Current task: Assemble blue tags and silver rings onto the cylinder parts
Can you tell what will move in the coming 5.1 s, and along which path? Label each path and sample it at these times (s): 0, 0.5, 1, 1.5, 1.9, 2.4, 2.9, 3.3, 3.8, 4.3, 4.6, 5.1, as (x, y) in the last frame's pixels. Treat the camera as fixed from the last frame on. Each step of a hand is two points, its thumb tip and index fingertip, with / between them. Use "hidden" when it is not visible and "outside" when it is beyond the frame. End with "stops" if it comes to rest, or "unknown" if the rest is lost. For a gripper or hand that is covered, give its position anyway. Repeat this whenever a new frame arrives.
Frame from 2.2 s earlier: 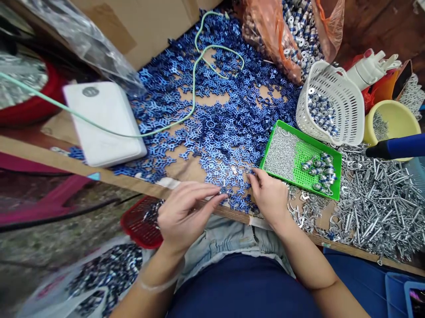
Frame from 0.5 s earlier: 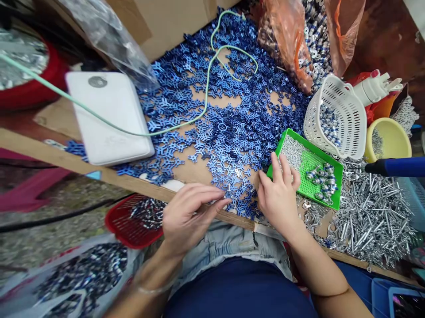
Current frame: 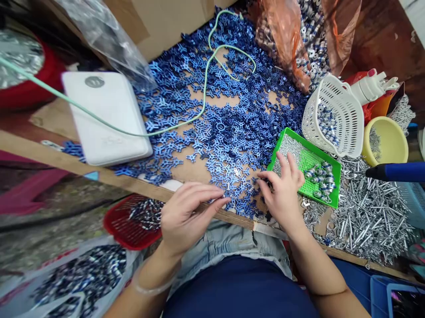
blue tag assembly with metal pin: (226, 195) (233, 198) (239, 203) (261, 216) (268, 220) (274, 236) (277, 244) (265, 219) (277, 217) (280, 220) (287, 230) (281, 243)
silver open ring: hidden hidden hidden hidden hidden (273, 229) (276, 238) (267, 209) (282, 205) (286, 207) (283, 226) (289, 245)
silver cylinder with blue band: hidden hidden hidden hidden hidden hidden hidden (313, 173) (325, 209) (295, 231) (295, 238) (293, 245)
left hand: (227, 197)/(224, 195) (231, 201)/(230, 199) (239, 207)/(238, 205) (253, 226)/(259, 223) (260, 226)/(267, 224) (275, 251)/(269, 228) (274, 251)/(282, 248) (264, 223)/(269, 214) (283, 222)/(280, 210) (284, 227)/(285, 214) (287, 238)/(302, 227) (298, 264)/(303, 239)
right hand: (259, 181)/(257, 177) (260, 182)/(258, 180) (259, 189)/(258, 190) (263, 218)/(267, 219) (271, 220)/(273, 221) (279, 236)/(279, 235) (294, 246)/(291, 236) (317, 166)/(309, 164) (319, 215)/(318, 210) (298, 249)/(303, 245) (297, 249)/(298, 248) (287, 252)/(292, 248)

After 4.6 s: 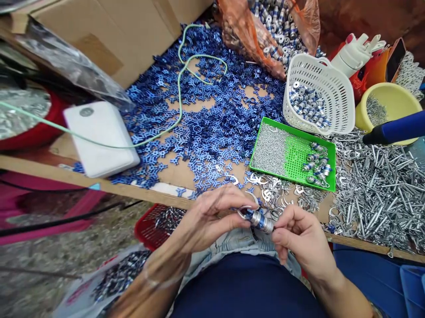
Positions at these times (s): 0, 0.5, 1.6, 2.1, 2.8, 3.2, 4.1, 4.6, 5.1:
blue electric screwdriver: (398, 129) (398, 129) (398, 129) (398, 129) hidden outside (414, 101) (383, 164) (359, 223)
blue tag assembly with metal pin: (248, 214) (246, 227) hidden hidden (268, 217) (266, 224) (269, 223) stops
silver open ring: (244, 210) (239, 226) hidden hidden (269, 222) (267, 230) (267, 227) stops
left hand: (251, 222)/(262, 209) (249, 244)/(255, 219) unknown

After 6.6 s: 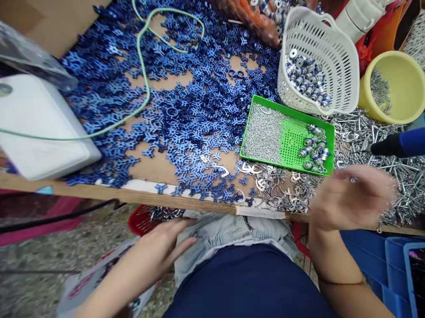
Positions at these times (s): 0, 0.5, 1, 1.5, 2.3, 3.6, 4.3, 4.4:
blue tag assembly with metal pin: hidden (237, 197) (247, 210) (258, 215) (268, 210) (263, 220) (266, 227) (260, 223)
left hand: (195, 238)/(194, 226) (236, 203)/(237, 192) (247, 214)/(252, 205) (256, 220)/(260, 212) (265, 218)/(268, 217) (258, 218)/(263, 216) (262, 224)/(264, 221) (257, 220)/(261, 217)
right hand: (295, 173)/(291, 160) (250, 184)/(249, 185) (290, 182)/(285, 179) (295, 190)/(287, 186) (272, 213)/(269, 208) (300, 179)/(295, 177) (282, 206)/(278, 198) (296, 186)/(291, 182)

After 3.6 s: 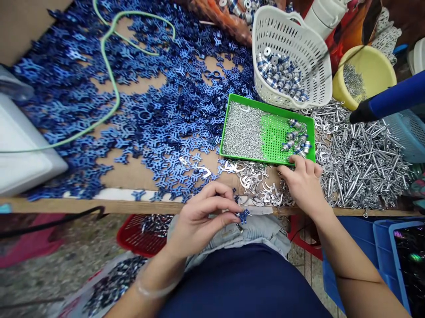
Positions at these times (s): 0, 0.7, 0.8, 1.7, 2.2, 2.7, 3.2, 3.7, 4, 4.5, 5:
blue tag assembly with metal pin: (242, 216) (244, 222) (239, 219) (236, 217) (238, 216) (239, 199) (233, 201) (181, 190) (171, 183) (174, 185) (192, 189)
left hand: (238, 215)/(242, 212) (240, 220)/(243, 217) (236, 216)/(239, 213) (231, 212)/(234, 211) (234, 212)/(237, 209) (234, 201)/(234, 194) (229, 202)/(228, 198) (183, 192)/(171, 189) (173, 187)/(158, 184) (177, 188)/(166, 184) (190, 193)/(182, 188)
right hand: (284, 174)/(280, 172) (262, 201)/(258, 193) (278, 181)/(274, 177) (270, 182)/(273, 182) (279, 178)/(277, 181) (253, 207)/(251, 206) (245, 211)/(243, 211) (242, 177)/(233, 170) (232, 175)/(223, 174) (223, 168)/(220, 161) (204, 184)/(198, 188)

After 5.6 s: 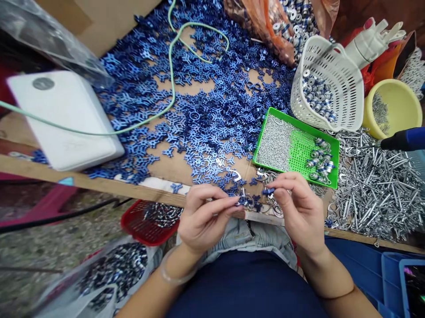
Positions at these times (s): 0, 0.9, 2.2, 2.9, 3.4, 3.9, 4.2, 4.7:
blue tag assembly with metal pin: (243, 201) (209, 186) (240, 211) (253, 219) (255, 235) (238, 193) (235, 196) (241, 198)
silver open ring: hidden hidden hidden (253, 211) (252, 227) (240, 184) (237, 187) (240, 203)
left hand: (237, 202)/(239, 199) (210, 186)/(206, 183) (235, 213)/(236, 209) (248, 232)/(245, 214) (261, 238)/(263, 237) (239, 193)/(241, 185) (235, 198)/(238, 188) (240, 198)/(246, 190)
right hand: (275, 189)/(265, 188) (234, 230)/(230, 196) (247, 218)/(251, 216) (252, 226)/(258, 218) (255, 245)/(256, 236) (325, 200)/(317, 191) (311, 193)/(308, 188) (308, 191)/(304, 187)

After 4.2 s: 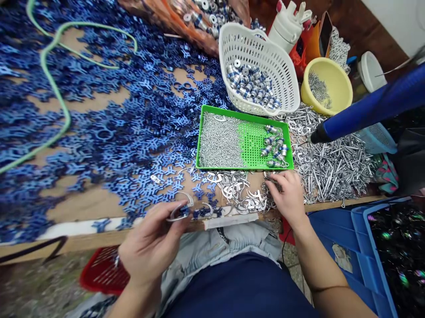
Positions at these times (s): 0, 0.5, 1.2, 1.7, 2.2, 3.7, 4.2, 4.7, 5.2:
blue tag assembly with metal pin: (182, 212) (187, 213) (184, 211) (181, 213) (178, 214) hidden hidden (198, 204) (203, 218)
silver open ring: (183, 201) (187, 218) (183, 217) (180, 218) (177, 219) hidden hidden (208, 193) (193, 220)
silver cylinder with blue band: hidden hidden hidden hidden hidden (267, 149) (252, 152) (234, 208) (227, 219)
left hand: (187, 213)/(180, 203) (189, 212)/(190, 202) (187, 211)/(187, 201) unknown
right hand: (272, 181)/(269, 178) (268, 181)/(266, 177) (281, 188)/(279, 184) (292, 180)/(290, 175) (324, 156)/(324, 153) (273, 151)/(267, 150) (258, 155)/(260, 150) (255, 222)/(251, 215) (243, 229)/(248, 227)

